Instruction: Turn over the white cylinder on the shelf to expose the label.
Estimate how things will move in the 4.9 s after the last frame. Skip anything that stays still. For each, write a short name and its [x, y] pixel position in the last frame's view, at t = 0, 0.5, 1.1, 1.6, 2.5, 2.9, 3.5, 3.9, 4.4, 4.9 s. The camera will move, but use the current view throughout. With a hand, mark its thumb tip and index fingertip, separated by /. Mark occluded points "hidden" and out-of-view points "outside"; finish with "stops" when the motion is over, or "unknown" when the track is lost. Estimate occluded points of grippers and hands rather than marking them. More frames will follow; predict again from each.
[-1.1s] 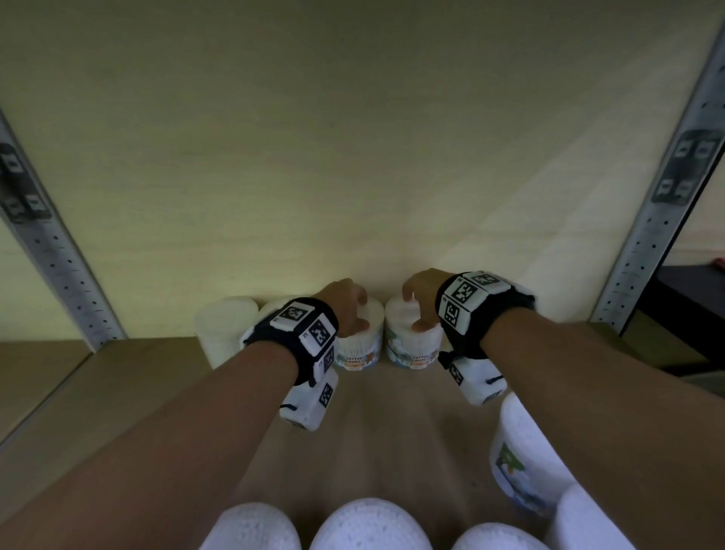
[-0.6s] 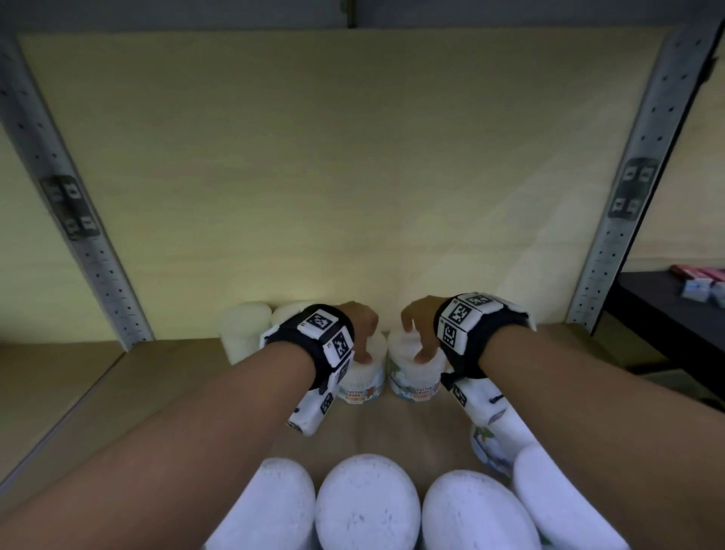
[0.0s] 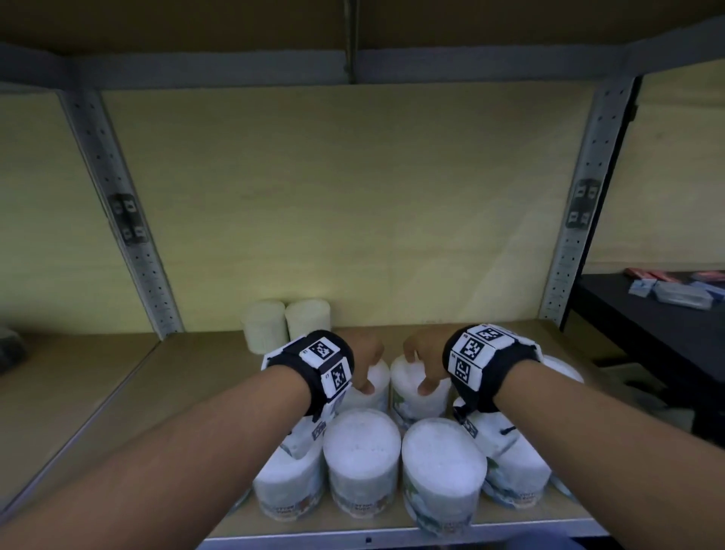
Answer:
left hand: [373, 386]/[373, 357] [387, 408]/[378, 364] [376, 427]/[374, 371] [375, 420]/[375, 371] [273, 327]/[272, 308] [273, 310]/[266, 297] [273, 313]/[269, 300] stops
right hand: [416, 398]/[408, 356] [421, 417]/[413, 373] [434, 422]/[412, 375] [431, 418]/[413, 376] [319, 319]/[324, 308] [295, 314]/[313, 302] [312, 311]/[299, 301] [293, 315]/[311, 303] [311, 309]/[295, 303] [296, 316]/[307, 300]

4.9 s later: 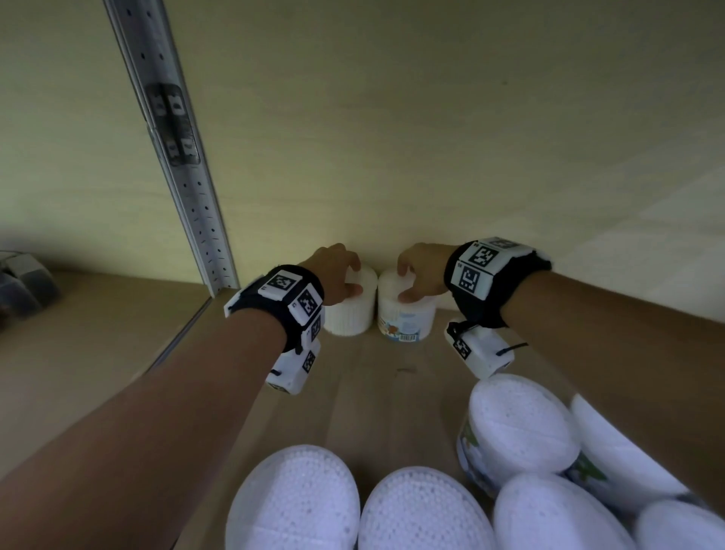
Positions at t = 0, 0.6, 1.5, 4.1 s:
left hand: [361, 286]/[355, 267] [361, 286]/[356, 267] [334, 283]/[370, 272] [357, 291]/[362, 267]

